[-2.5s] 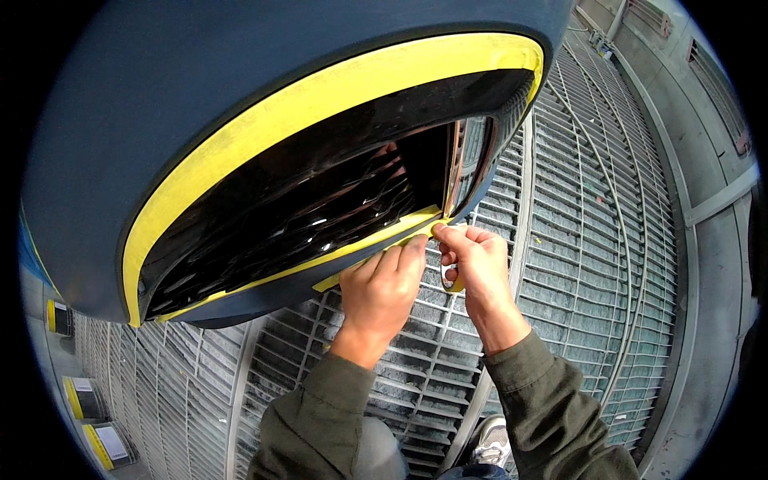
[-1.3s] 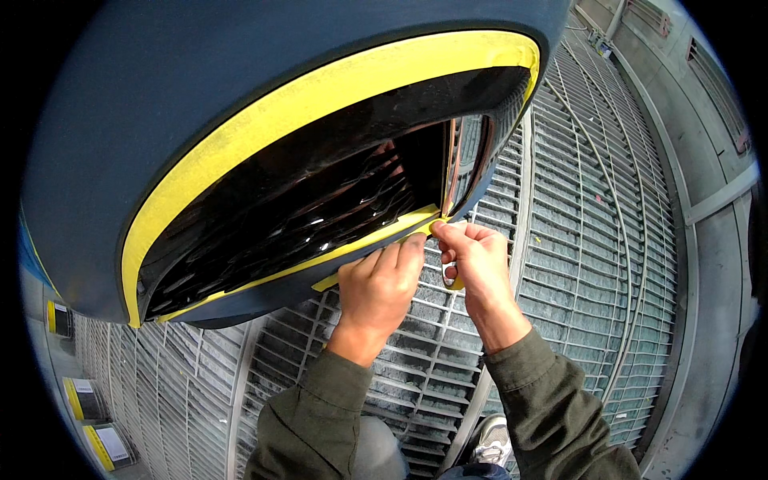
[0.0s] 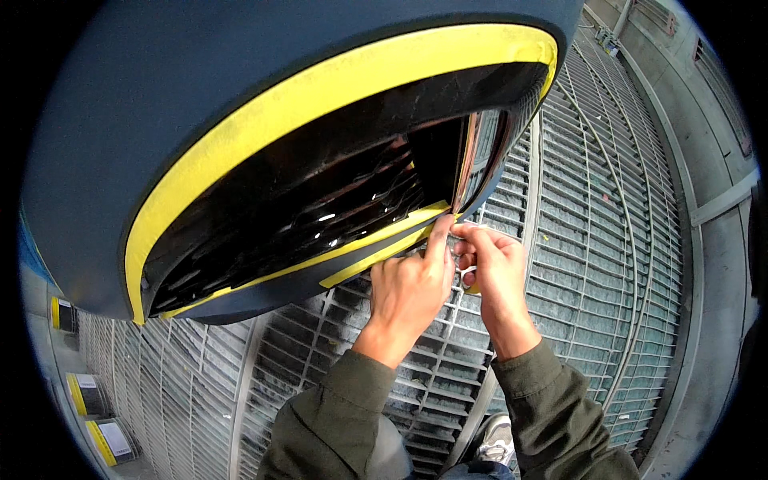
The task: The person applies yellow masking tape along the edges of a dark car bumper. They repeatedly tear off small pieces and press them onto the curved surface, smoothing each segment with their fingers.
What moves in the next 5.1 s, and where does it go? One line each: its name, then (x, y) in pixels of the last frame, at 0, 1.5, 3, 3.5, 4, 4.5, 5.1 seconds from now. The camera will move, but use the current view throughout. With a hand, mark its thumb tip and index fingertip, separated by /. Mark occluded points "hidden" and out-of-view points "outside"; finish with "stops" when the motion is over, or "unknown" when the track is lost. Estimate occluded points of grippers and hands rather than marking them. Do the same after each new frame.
roll of yellow masking tape: (472, 276) (484, 327) (496, 353) (477, 347) (481, 349) (476, 342) (470, 333)
small piece of yellow tape: hidden hidden hidden hidden hidden (454, 259) (475, 229)
left hand: (445, 254)/(449, 217) (442, 216)/(435, 209) (419, 310)/(414, 298) (467, 355)/(464, 345) (441, 320)/(437, 315) (442, 282)/(451, 265) (458, 272)/(457, 238)
right hand: (472, 229)/(456, 233) (475, 333)/(458, 332) (507, 355)/(498, 319) (479, 368)/(471, 317) (491, 310)/(478, 314) (493, 298)/(474, 276) (492, 227)/(491, 229)

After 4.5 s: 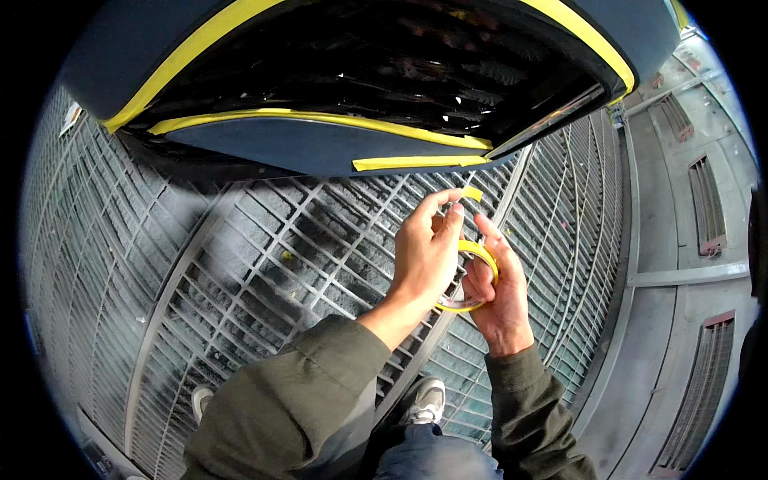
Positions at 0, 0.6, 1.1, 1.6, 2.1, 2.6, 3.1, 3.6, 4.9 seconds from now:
roll of yellow masking tape: (464, 277) (462, 266) hidden hidden hidden (416, 237) (417, 236) hidden hidden
small piece of yellow tape: (472, 193) (490, 177) (492, 161) (491, 159) (490, 162) (496, 159) stops
left hand: (458, 208)/(462, 200) (470, 206)/(473, 181) (474, 229)/(477, 183) (476, 225)/(479, 180) (478, 224)/(479, 184) (473, 215)/(476, 178) (473, 213)/(476, 177) (490, 217)/(480, 168) (483, 201)/(474, 164)
right hand: (493, 239)/(474, 219) (505, 184)/(501, 186) (502, 170)/(508, 170) (503, 172)/(508, 167) (504, 171)/(509, 167) (503, 166)/(507, 163) (504, 166)/(507, 163) (506, 167)/(509, 161) (523, 180)/(527, 176)

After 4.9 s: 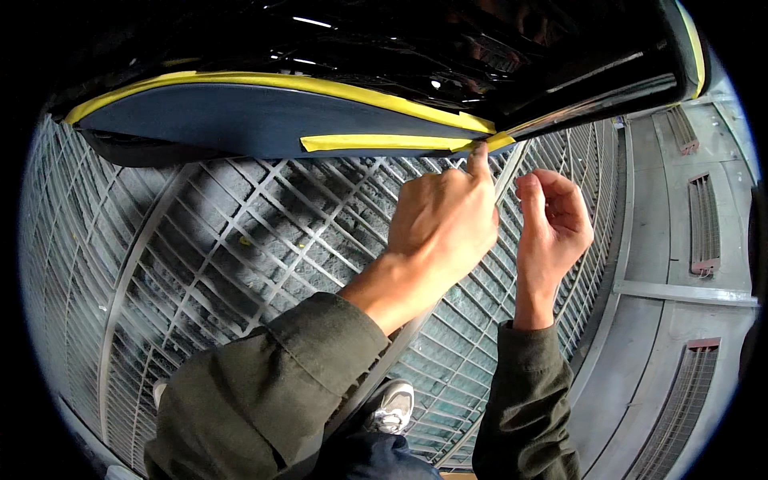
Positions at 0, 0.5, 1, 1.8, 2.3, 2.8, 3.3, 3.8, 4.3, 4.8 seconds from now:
roll of yellow masking tape: hidden (344, 183) (407, 216) (501, 268) (479, 277) (388, 314) (392, 311) (431, 267) (331, 172) (460, 241)
left hand: (476, 200)/(469, 151) (435, 176)/(471, 141) (440, 186)/(466, 146) (519, 198)/(466, 148) (502, 214)/(462, 157) (417, 254)/(418, 228) (422, 255)/(425, 231) (453, 210)/(451, 156) (433, 174)/(461, 134) (454, 210)/(448, 190)
right hand: (530, 179)/(535, 175) (502, 209)/(503, 206) (497, 199)/(497, 196) (518, 222)/(514, 214) (512, 213)/(506, 206) (486, 152)/(499, 153) (502, 142)/(517, 149) (500, 201)/(492, 213) (462, 246)/(452, 250) (473, 263)/(450, 255)

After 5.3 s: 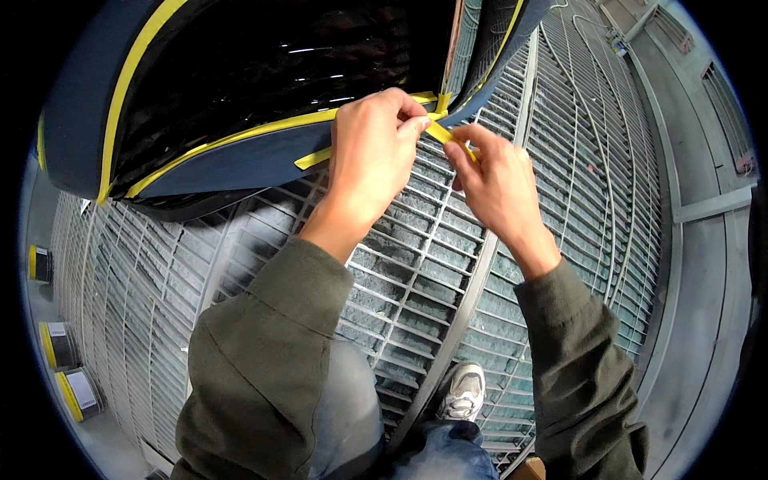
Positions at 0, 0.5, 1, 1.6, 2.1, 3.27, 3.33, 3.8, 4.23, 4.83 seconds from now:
roll of yellow masking tape: (468, 156) (462, 162) (457, 167) (449, 166) (447, 165) (460, 215) (462, 223) (454, 262) (455, 271) (451, 256)
left hand: (425, 124)/(418, 119) (435, 96)/(429, 90) (437, 97)/(430, 91) (433, 96)/(428, 90) (431, 91)/(420, 87) (459, 148)/(434, 115) (457, 148)/(430, 115) (442, 111)/(426, 113) (449, 108)/(428, 106) (383, 140)/(374, 134)
right hand: (451, 151)/(457, 140) (450, 115)/(458, 122) (450, 112)/(458, 121) (446, 112)/(453, 121) (446, 109)/(453, 117) (475, 173)/(463, 173) (480, 190)/(466, 191) (465, 233)/(451, 236) (465, 244)/(453, 247) (457, 248)/(449, 235)

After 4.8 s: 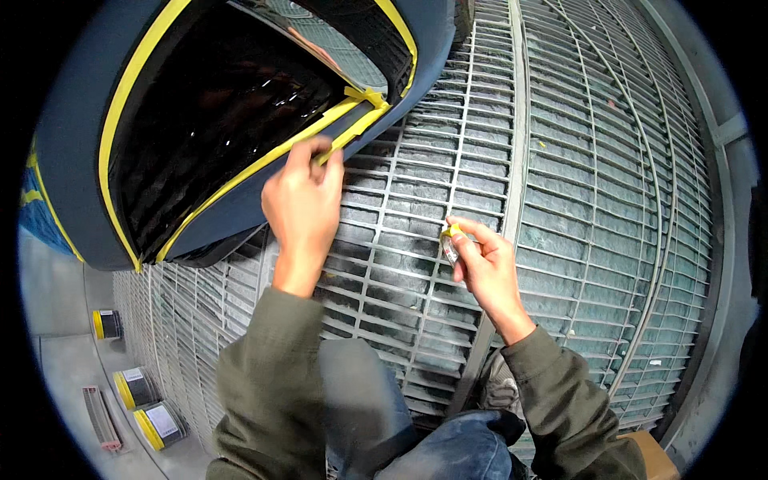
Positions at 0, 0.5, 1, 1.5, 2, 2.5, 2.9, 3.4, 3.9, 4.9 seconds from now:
roll of yellow masking tape: (451, 244) (383, 261) (392, 258) (399, 266) (402, 239) (403, 258) (393, 265) (397, 272) (406, 257) (371, 251)
left hand: (336, 154)/(327, 151) (371, 259)/(370, 247) (300, 212)/(306, 210) (288, 198)/(292, 197) (294, 194)/(298, 194) (305, 183)/(310, 186) (317, 179)/(332, 185) (296, 190)/(311, 178) (312, 183)/(305, 200) (352, 259)/(355, 237)
right hand: (454, 235)/(447, 222) (384, 271)/(373, 222) (391, 266)/(376, 232) (401, 271)/(387, 252) (402, 243)/(389, 228) (399, 244)/(392, 239) (387, 263)/(383, 258) (393, 268)/(387, 264) (405, 255)/(398, 242) (377, 257)/(366, 217)

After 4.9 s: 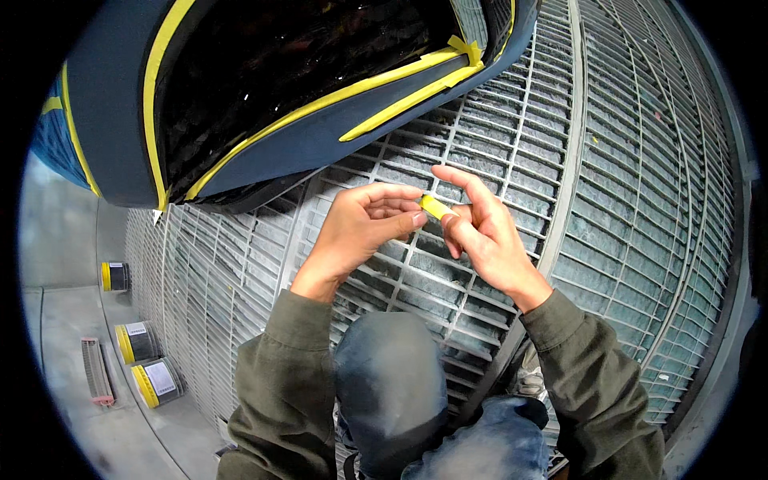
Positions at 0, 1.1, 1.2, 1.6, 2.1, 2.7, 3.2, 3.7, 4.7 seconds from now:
roll of yellow masking tape: (439, 211) hidden hidden hidden hidden hidden (471, 134) hidden hidden
left hand: (419, 216)/(421, 195) (333, 148)/(325, 147) (334, 147)/(325, 147) (333, 143)/(322, 144) (332, 144)/(319, 148) (338, 141)/(326, 148) (334, 145)/(321, 152) (315, 147)/(298, 150) (328, 143)/(314, 145)
right hand: (447, 218)/(437, 175) (400, 155)/(412, 163) (401, 151)/(413, 159) (400, 148)/(414, 154) (400, 141)/(415, 148) (400, 136)/(415, 138) (446, 153)/(441, 135) (438, 139)/(438, 138) (436, 134)/(435, 136)

